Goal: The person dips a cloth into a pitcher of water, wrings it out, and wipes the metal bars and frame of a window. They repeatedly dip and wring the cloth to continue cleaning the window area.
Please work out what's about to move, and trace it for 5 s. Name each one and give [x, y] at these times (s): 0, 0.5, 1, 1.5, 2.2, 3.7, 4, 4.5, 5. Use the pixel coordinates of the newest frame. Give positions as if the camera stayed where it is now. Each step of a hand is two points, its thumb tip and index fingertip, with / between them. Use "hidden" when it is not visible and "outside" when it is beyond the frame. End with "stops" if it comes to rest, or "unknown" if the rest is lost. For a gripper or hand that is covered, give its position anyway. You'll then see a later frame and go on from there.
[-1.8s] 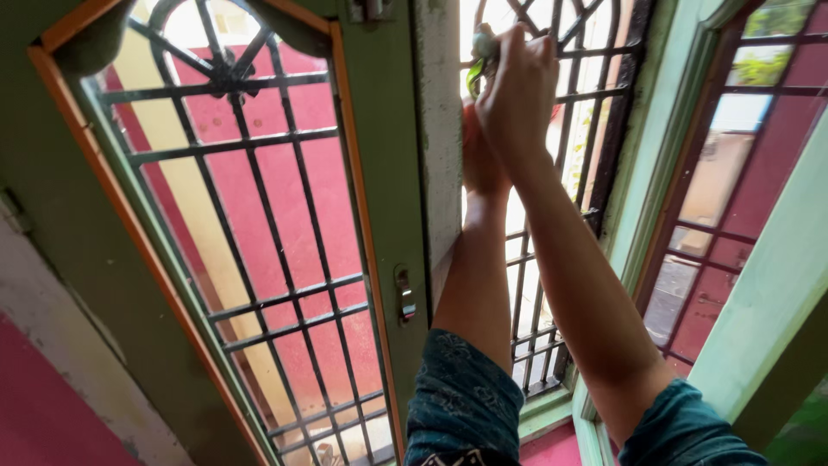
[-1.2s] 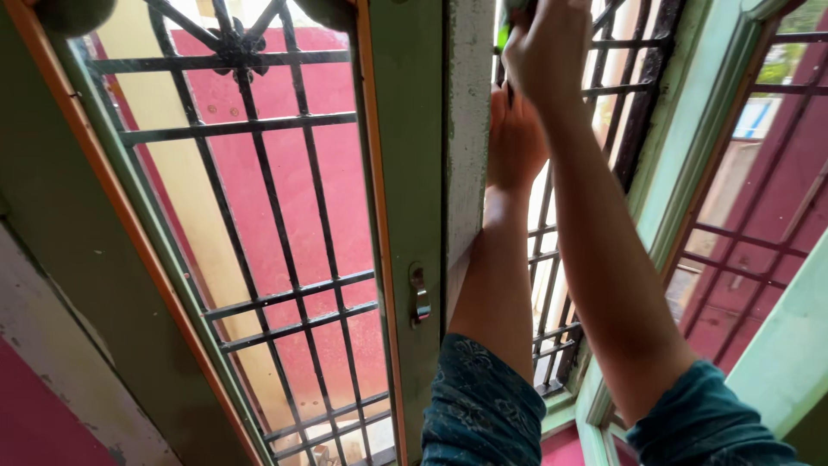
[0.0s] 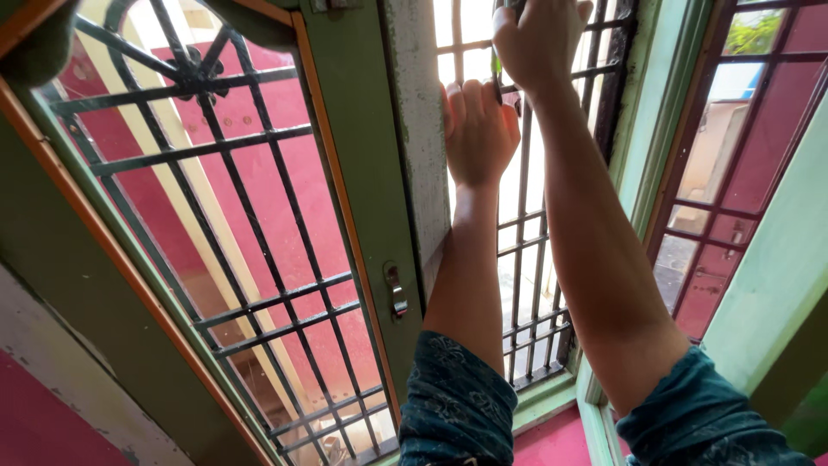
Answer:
teal and dark cleaning cloth: [507, 23] outside outside [562, 14] outside [584, 65] [592, 45] [576, 68] [557, 21]
left hand: [501, 99]/[486, 96] [492, 97]/[484, 90] [498, 100]/[481, 85] [482, 100]/[480, 85] [491, 103]/[486, 84] [487, 111]/[484, 87] [493, 113]/[489, 84] [492, 109]/[489, 81] [491, 104]/[492, 72]
right hand: [514, 10]/outside [530, 25]/outside [522, 8]/outside [557, 21]/[568, 7] outside [580, 77]/[578, 84] [574, 58]/[572, 77] [554, 84]/[553, 108] [538, 27]/[547, 64]

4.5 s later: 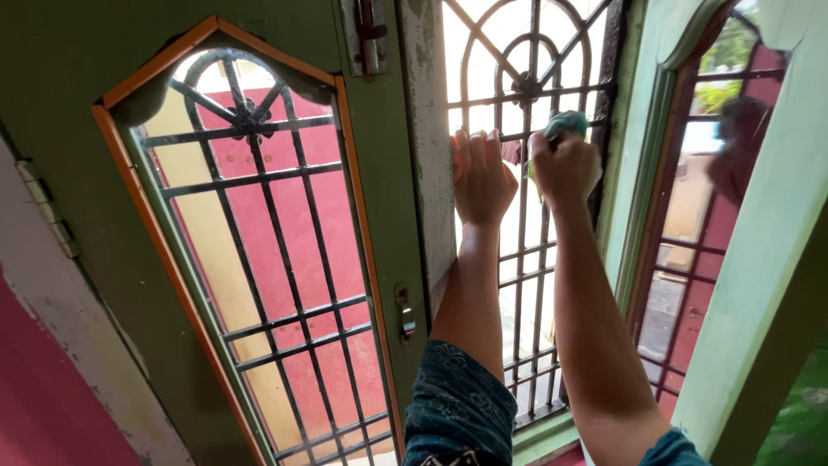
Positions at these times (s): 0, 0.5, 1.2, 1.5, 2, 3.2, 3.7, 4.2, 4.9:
teal and dark cleaning cloth: [565, 127] [549, 89] [530, 111] [528, 117] [491, 132] [468, 101] [457, 131] [456, 143] [455, 157]
left hand: [493, 156]/[491, 133] [492, 151]/[493, 126] [495, 146]/[494, 123] [466, 193]/[459, 158] [480, 204]/[450, 184] [466, 204]/[456, 196] [479, 210]/[453, 194] [481, 228]/[458, 203] [494, 304]/[484, 275]
right hand: [547, 139]/[546, 159] [534, 92]/[541, 122] [502, 116]/[513, 142] [495, 126]/[505, 149] [444, 145]/[475, 148] [459, 133]/[446, 130] [458, 147]/[440, 128] unknown

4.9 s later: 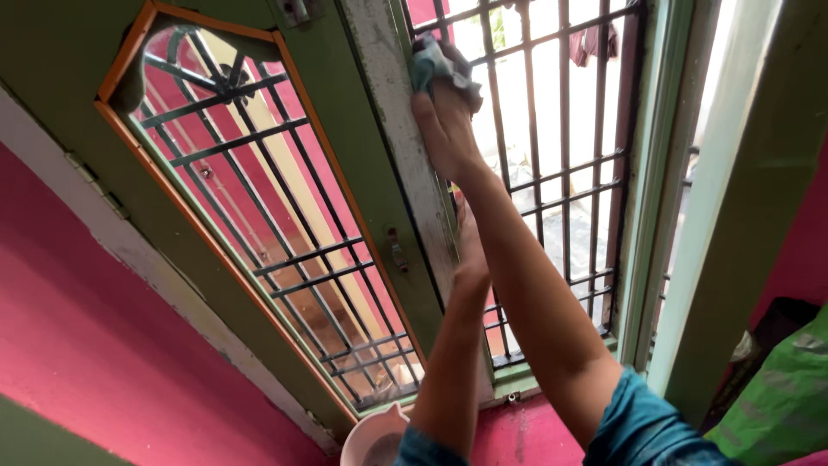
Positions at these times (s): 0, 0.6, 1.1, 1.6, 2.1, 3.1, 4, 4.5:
teal and dark cleaning cloth: [442, 69] [505, 106] [517, 109] [513, 122] [545, 62] [576, 43] [617, 36] [619, 24]
left hand: [507, 223]/[496, 194] [485, 64]/[463, 13] [513, 59]/[463, 4] [473, 94]/[456, 68] [457, 104]/[435, 76] [453, 109]/[438, 81] stops
right hand: [427, 102]/[430, 80] [461, 131]/[475, 114] [456, 123]/[479, 104] [468, 149]/[481, 123] [515, 44]/[526, 35] [550, 37]/[550, 36] [592, 41]/[596, 39] [588, 36]/[581, 52]

